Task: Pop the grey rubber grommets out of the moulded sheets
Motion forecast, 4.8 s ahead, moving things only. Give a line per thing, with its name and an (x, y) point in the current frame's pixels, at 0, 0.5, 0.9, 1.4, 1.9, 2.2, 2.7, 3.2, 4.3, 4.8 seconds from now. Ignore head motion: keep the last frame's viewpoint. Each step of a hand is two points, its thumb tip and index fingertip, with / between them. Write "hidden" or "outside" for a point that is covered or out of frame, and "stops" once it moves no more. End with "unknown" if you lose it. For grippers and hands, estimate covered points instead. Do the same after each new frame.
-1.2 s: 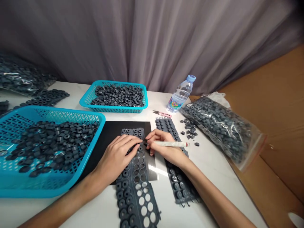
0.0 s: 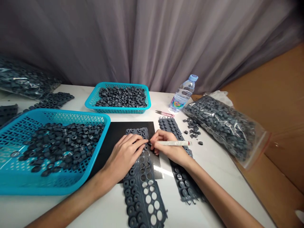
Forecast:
white craft knife: (172, 143) (171, 144) (170, 144) (175, 143) (181, 155) (179, 169) (180, 172) (181, 173) (182, 168) (183, 170)
grey rubber grommet: (148, 145) (148, 145) (148, 145) (146, 141) (145, 145) (145, 146) (149, 151) stops
left hand: (144, 145)/(150, 141) (144, 145)/(149, 143) (145, 145)/(147, 147) (142, 141)/(144, 139) (141, 141)/(146, 142) (141, 142)/(147, 144) (145, 146)/(150, 147) (148, 150)/(150, 149) (147, 151)/(148, 146) (148, 151)/(148, 147)
right hand: (155, 145)/(154, 143) (153, 145)/(154, 143) (154, 145)/(153, 145) (153, 141)/(155, 142) (157, 139)/(154, 140) (156, 150)/(151, 146) (153, 153)/(152, 148) (156, 152)/(152, 150) (154, 152)/(152, 152) (154, 152)/(152, 153)

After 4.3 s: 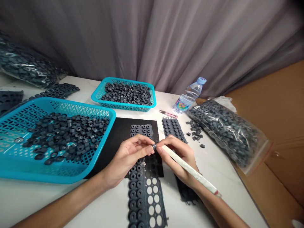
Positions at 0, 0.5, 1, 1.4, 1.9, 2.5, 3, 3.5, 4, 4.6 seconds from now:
white craft knife: (188, 168) (189, 170) (191, 171) (191, 172) (190, 175) (188, 173) (187, 172) (187, 171) (189, 178) (189, 173)

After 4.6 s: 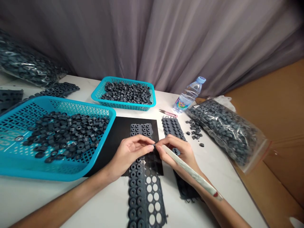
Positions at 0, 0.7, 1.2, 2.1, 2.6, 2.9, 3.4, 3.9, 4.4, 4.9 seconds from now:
white craft knife: (188, 170) (188, 165) (160, 156) stops
pink thread snips: (169, 113) (169, 113) (169, 113) (169, 112) (173, 123) (166, 134) (156, 139) stops
grey rubber grommet: (154, 146) (154, 146) (156, 151) (153, 155) (151, 150) (149, 149) (147, 145) stops
left hand: (154, 147)/(154, 144) (154, 147)/(154, 145) (155, 148)/(156, 147) (154, 149)/(155, 154) (153, 145)/(154, 151) (150, 143)/(150, 151) (148, 139)/(150, 148) stops
right hand: (159, 147)/(158, 151) (161, 142)/(160, 145) (163, 141)/(157, 132) (169, 113)/(169, 113) (170, 129)/(167, 127) (166, 139)/(156, 126) (165, 146)/(154, 136) (164, 147)/(153, 133) stops

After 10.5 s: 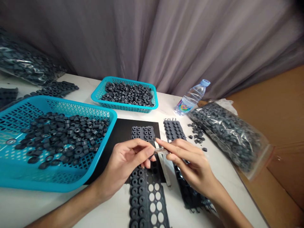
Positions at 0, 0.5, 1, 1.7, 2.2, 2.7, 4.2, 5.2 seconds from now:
pink thread snips: (165, 151) (166, 151) (165, 152) (166, 151) (165, 152) (164, 152) (165, 152) (171, 138)
left hand: (153, 147)/(154, 155) (153, 148)/(154, 155) (152, 148)/(155, 155) (153, 148)/(154, 156) (152, 147)/(152, 156) (152, 147)/(152, 156) (152, 146)/(152, 156) (153, 148)/(157, 149)
right hand: (169, 156)/(160, 139) (169, 156)/(160, 139) (169, 157)/(159, 140) (170, 156)/(161, 139) (170, 156)/(160, 140) (169, 157)/(159, 140) (169, 156)/(159, 140) (172, 140)/(164, 128)

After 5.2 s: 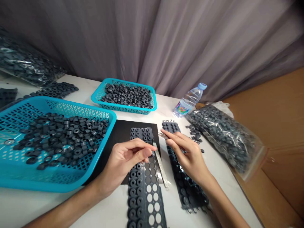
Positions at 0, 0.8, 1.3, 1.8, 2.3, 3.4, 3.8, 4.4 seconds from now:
pink thread snips: (169, 139) (167, 144) (164, 149) stops
left hand: (152, 149)/(155, 150) (154, 152)/(152, 150) (153, 151)/(149, 150) (153, 154)/(148, 156) stops
right hand: (170, 141)/(162, 130) (170, 146)/(159, 138) (167, 151)/(156, 142) stops

